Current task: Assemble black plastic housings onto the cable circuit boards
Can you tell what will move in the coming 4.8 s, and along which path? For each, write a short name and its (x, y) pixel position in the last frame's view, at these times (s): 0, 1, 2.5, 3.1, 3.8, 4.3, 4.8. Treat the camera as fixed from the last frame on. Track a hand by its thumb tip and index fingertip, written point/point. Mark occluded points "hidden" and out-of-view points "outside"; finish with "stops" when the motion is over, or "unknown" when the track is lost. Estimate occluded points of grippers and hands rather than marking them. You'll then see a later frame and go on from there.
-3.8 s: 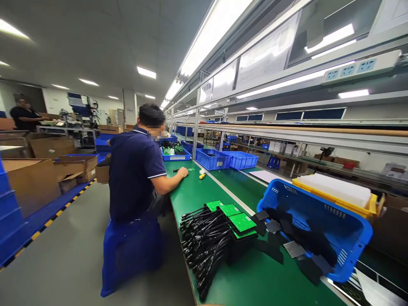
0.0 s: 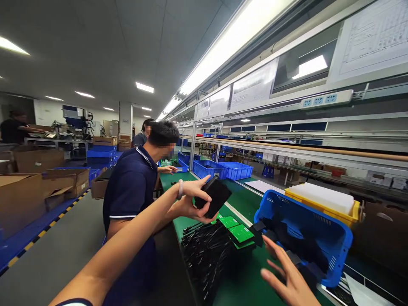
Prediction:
stack of black plastic housings: (214, 197) outside outside stops
black square mesh pad: hidden (285, 286) (286, 284) (331, 298) outside hidden hidden
left hand: (217, 193)/(216, 186) outside (294, 301)/(288, 281) (316, 290)/(314, 289) outside/(322, 285) (243, 244)/(236, 232) (245, 237)/(236, 225)

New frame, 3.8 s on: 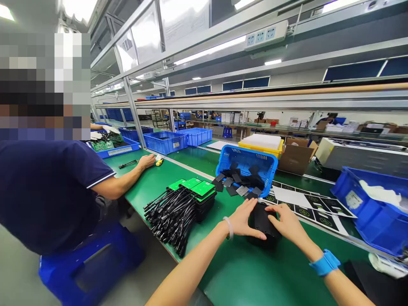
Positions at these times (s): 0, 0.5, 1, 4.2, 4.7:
cabled circuit board with black housing: hidden (188, 187) (188, 189) outside outside
left hand: (271, 245)/(259, 200) (204, 197)/(197, 190) (205, 191)/(195, 185) outside/(280, 305) outside

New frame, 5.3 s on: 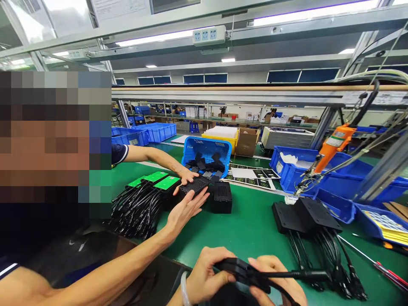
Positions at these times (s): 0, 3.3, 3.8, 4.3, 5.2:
black slotted housing cover: (196, 185) (198, 176) (163, 191) (173, 209) (195, 251)
black square mesh pad: hidden hidden hidden (220, 174) (208, 251)
left hand: (242, 277)/(241, 269) (205, 189)/(197, 170) (170, 205)/(178, 194) unknown

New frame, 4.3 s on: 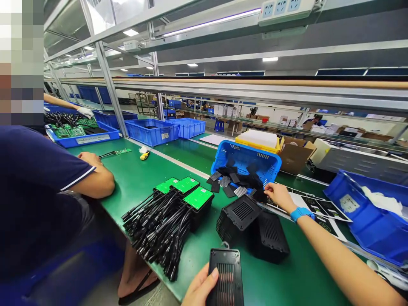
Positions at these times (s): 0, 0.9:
black slotted housing cover: (225, 284) outside
black square mesh pad: (260, 196) outside
right hand: (263, 191)/(265, 192) outside

